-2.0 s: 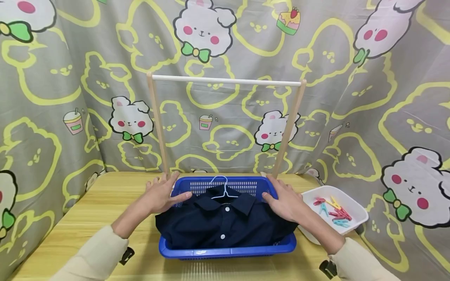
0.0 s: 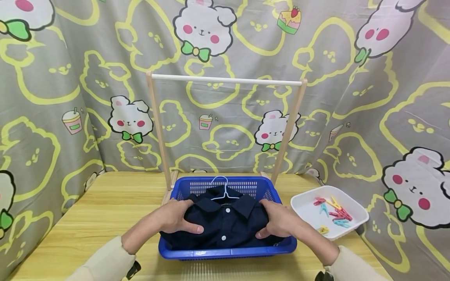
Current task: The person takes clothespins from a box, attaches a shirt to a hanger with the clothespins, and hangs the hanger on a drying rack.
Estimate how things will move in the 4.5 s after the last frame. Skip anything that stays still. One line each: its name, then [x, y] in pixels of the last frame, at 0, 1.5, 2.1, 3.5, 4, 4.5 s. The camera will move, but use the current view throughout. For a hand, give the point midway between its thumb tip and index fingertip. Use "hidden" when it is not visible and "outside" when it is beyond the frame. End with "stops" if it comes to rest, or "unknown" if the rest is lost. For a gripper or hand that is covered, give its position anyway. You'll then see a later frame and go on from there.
navy collared shirt: [225, 224] [224, 221] [224, 217] [226, 211] stops
light blue wire hanger: [226, 193] [226, 178] [226, 172] [230, 162] [231, 159] [232, 158]
left hand: [197, 220] [189, 199] [188, 191] [188, 182] [177, 186] [182, 189]
right hand: [258, 221] [258, 215] [261, 196] [270, 188] [273, 185] [274, 184]

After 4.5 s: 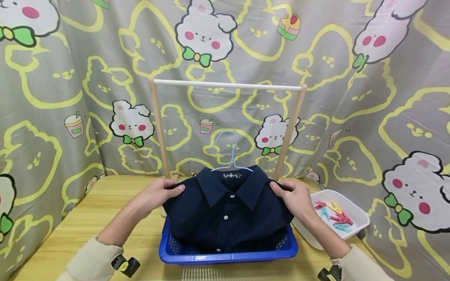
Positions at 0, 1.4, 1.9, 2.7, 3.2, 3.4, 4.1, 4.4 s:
left hand: [183, 193] [182, 190] [186, 186] [182, 185] [181, 186] stops
right hand: [274, 188] [278, 191] [278, 190] [276, 192] [274, 190] [274, 189] [283, 179] [294, 182]

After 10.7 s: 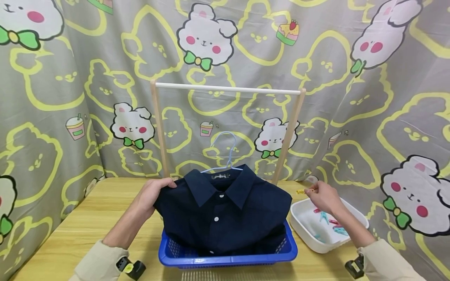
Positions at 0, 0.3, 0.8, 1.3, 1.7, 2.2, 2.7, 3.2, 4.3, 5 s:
light blue wire hanger: [229, 162] [229, 162] [230, 162] [230, 162] [230, 162] [230, 161] [230, 157] [232, 146] [232, 160] [232, 160]
yellow clothespin: [302, 191] [300, 182] [291, 169] [275, 162] [259, 157] [247, 156] [233, 160] [219, 164] [188, 171] [189, 172]
right hand: [311, 191] [307, 182] [300, 166] [282, 158] [265, 154] [249, 155] [236, 158] [221, 163] [188, 172] [190, 172]

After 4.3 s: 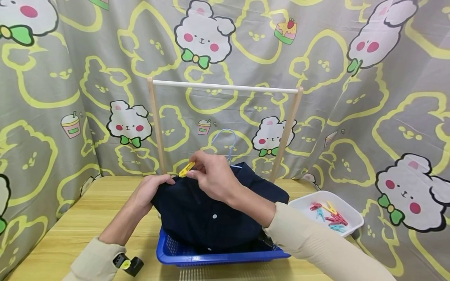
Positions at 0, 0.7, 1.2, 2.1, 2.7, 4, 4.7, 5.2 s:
right hand: [187, 171] [188, 171] [192, 170] [191, 174] [185, 176] [228, 162] [275, 162] [295, 176]

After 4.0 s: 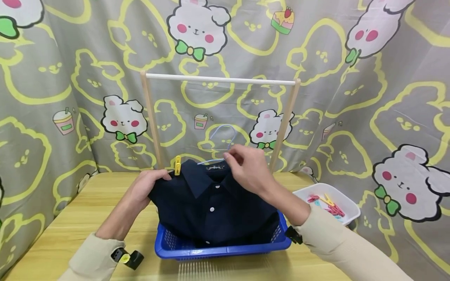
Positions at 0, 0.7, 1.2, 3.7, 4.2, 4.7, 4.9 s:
light blue clothespin: hidden [312, 226] [312, 226] hidden [303, 211] [301, 196] [300, 192]
right hand: [225, 158] [272, 156] [292, 170] unknown

